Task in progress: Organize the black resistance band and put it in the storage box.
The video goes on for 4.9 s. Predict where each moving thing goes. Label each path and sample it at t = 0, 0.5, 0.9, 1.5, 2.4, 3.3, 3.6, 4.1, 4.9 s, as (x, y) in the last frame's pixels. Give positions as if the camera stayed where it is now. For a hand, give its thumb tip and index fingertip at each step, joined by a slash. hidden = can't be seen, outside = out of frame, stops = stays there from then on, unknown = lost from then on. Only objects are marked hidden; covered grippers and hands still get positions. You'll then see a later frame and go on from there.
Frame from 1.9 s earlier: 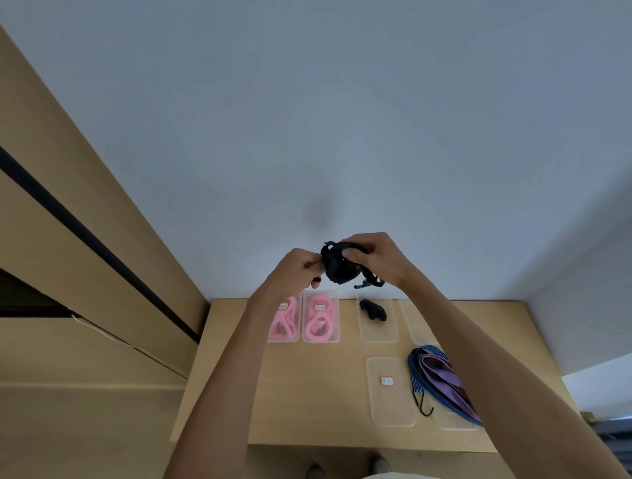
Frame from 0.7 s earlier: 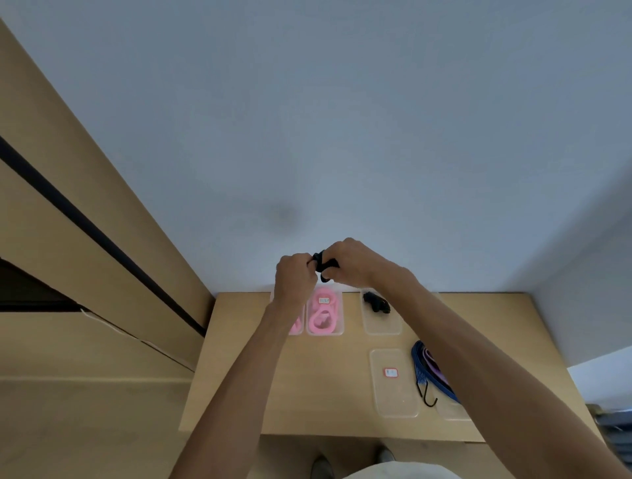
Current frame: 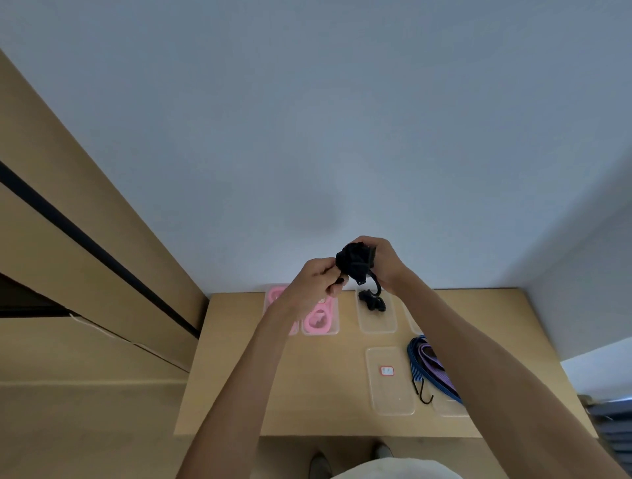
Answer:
black resistance band: (354, 261) (346, 262) (327, 251) (318, 249) (335, 250) (339, 249) (334, 261) (342, 272) (339, 285)
left hand: (336, 271)/(340, 285) (334, 265)/(334, 278) (309, 264)/(312, 276) (299, 259)/(302, 269) (318, 251)/(329, 265) (314, 248)/(322, 250) (308, 247)/(307, 256) (318, 279)/(331, 253) (318, 272)/(319, 270)
right hand: (356, 258)/(347, 257) (344, 273)/(337, 276) (334, 265)/(330, 272) (320, 260)/(324, 263) (322, 259)/(337, 250) (329, 253)/(337, 243) (332, 260)/(334, 245) (352, 252)/(346, 263) (354, 283)/(352, 273)

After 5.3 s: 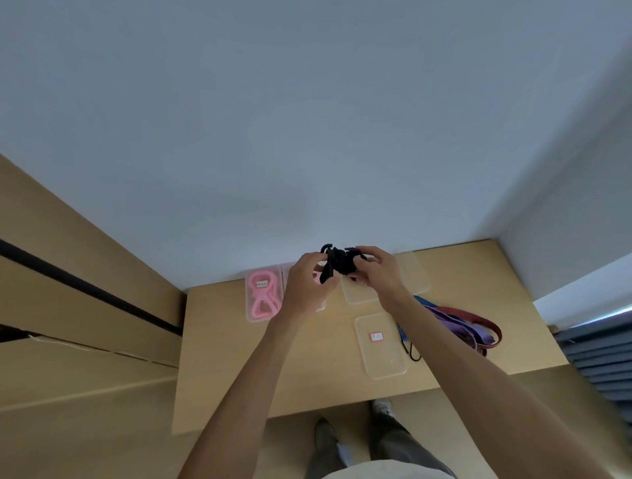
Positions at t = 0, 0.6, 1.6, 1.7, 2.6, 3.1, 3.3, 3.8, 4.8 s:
black resistance band: (341, 261) (364, 262) (361, 278) (362, 279) (363, 286) (363, 287) (362, 288) (358, 290) (359, 296)
left hand: (334, 280)/(330, 258) (362, 275)/(356, 260) (352, 294)/(348, 283) (352, 300)/(348, 287) (349, 282)/(355, 278) (347, 288)/(353, 276) (346, 289)/(352, 285) (345, 310)/(349, 300) (333, 294)/(336, 285)
right hand: (357, 261)/(353, 253) (372, 267)/(370, 252) (370, 283)/(368, 268) (371, 284)/(369, 270) (371, 289)/(368, 277) (370, 288)/(369, 278) (368, 290)/(368, 282) (367, 292)/(370, 291) (379, 292)/(376, 281)

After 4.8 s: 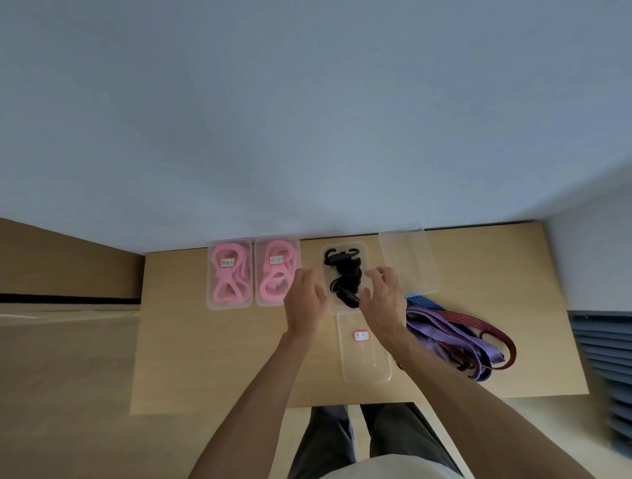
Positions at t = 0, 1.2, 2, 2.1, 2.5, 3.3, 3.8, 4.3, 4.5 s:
clear lid with red-bordered label: (363, 346) (370, 347) (348, 289) (347, 284) (347, 278) (345, 279) stops
left hand: (310, 291)/(316, 278) (347, 342)/(350, 334) (316, 280)/(322, 276) (315, 275)/(323, 273) (315, 275)/(322, 279) (319, 283)/(324, 279) (318, 281)/(321, 294) (312, 311)/(321, 313) (312, 311)/(323, 309)
right hand: (369, 293)/(368, 278) (377, 344)/(381, 336) (378, 285)/(375, 274) (377, 280)/(373, 268) (377, 271)/(370, 261) (371, 277)/(370, 267) (370, 279)/(369, 279) (371, 297)/(367, 287) (371, 295)/(367, 286)

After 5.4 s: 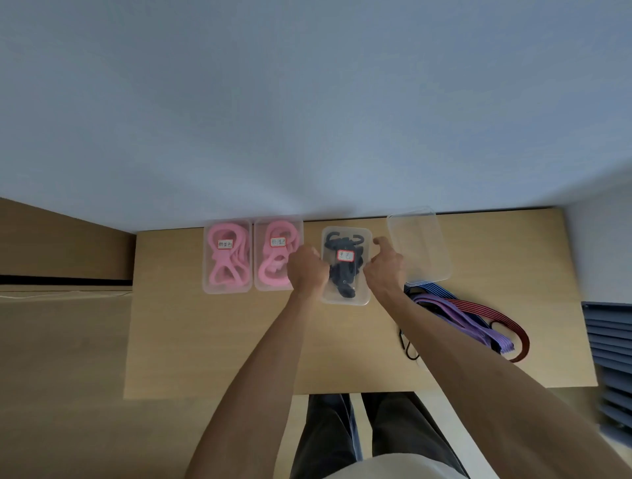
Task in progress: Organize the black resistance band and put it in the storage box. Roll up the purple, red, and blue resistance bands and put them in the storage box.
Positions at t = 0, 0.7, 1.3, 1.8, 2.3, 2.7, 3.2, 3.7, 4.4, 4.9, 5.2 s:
black resistance band: (344, 277) (344, 277) (340, 268) (329, 259) stops
clear plastic storage box: (346, 266) (347, 270) (339, 260) (330, 249) stops
clear lid with red-bordered label: (346, 265) (347, 268) (339, 259) (330, 248) stops
purple resistance band: (464, 319) (464, 319) (464, 319) (464, 319) (464, 319) (431, 313) (428, 315) (452, 320) (448, 317) (448, 231) (411, 270)
blue resistance band with hooks: (431, 289) (431, 289) (431, 289) (431, 289) (431, 289) (426, 288) (416, 287) (409, 309) stops
red striped resistance band: (497, 317) (497, 317) (497, 317) (497, 317) (497, 317) (519, 330) (524, 337) (504, 385) stops
left hand: (315, 264)/(319, 260) (318, 240)/(322, 246) (349, 287)/(328, 237) (325, 270)/(311, 239) (361, 275)/(361, 282) (426, 314)/(428, 323) (433, 335)/(430, 332) (484, 356)/(498, 344) (500, 305)/(482, 304) (465, 342)/(483, 356) (432, 326)/(432, 347)
right hand: (376, 265)/(374, 243) (370, 255)/(366, 233) (340, 287)/(355, 240) (332, 278)/(340, 235) (423, 283)/(414, 268) (491, 319)/(474, 305) (488, 345)/(493, 347) (485, 319)/(480, 324) (502, 317)/(484, 309) (549, 304)/(542, 305) (485, 380)/(509, 392)

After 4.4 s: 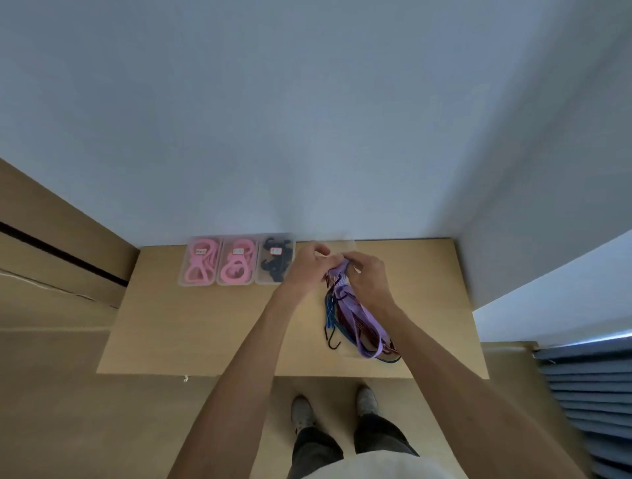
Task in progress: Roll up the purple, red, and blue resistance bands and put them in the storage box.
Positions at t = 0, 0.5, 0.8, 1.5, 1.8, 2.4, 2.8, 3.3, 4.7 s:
purple resistance band: (349, 301) (319, 216) (302, 242) (301, 210) (274, 216) (289, 221) (305, 213) (274, 184) (273, 213)
left hand: (341, 256)/(332, 257) (283, 242)/(291, 250) (279, 247)/(280, 261) (272, 234)/(284, 233) (250, 236)/(246, 252) (254, 234)/(256, 245) (263, 232)/(269, 246) (239, 206)/(251, 214) (252, 230)/(259, 236)
right hand: (348, 268)/(334, 261) (328, 227)/(321, 225) (293, 264)/(302, 267) (294, 222)/(286, 241) (270, 261)/(283, 265) (273, 245)/(270, 241) (294, 206)/(301, 224) (266, 236)/(263, 240) (290, 222)/(284, 227)

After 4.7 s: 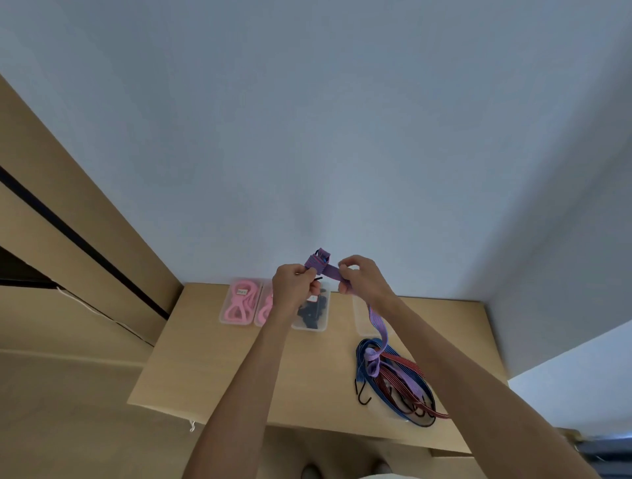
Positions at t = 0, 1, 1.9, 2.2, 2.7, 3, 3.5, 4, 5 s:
purple resistance band: (319, 263) (355, 255) (328, 199) (329, 175) (324, 209) (343, 243) (349, 243) (337, 226) (332, 229)
left hand: (310, 275)/(316, 280) (342, 258)/(344, 260) (312, 209)/(316, 214) (314, 186)/(317, 190) (304, 213)/(307, 216) (323, 244)/(319, 250) (330, 245)/(342, 245) (320, 231)/(329, 232) (326, 235)/(322, 245)
right hand: (345, 271)/(339, 274) (352, 246)/(347, 246) (343, 234)/(336, 236) (344, 222)/(333, 221) (338, 236)/(332, 228) (342, 226)/(337, 229) (354, 236)/(351, 237) (341, 254)/(332, 249) (334, 250)/(333, 252)

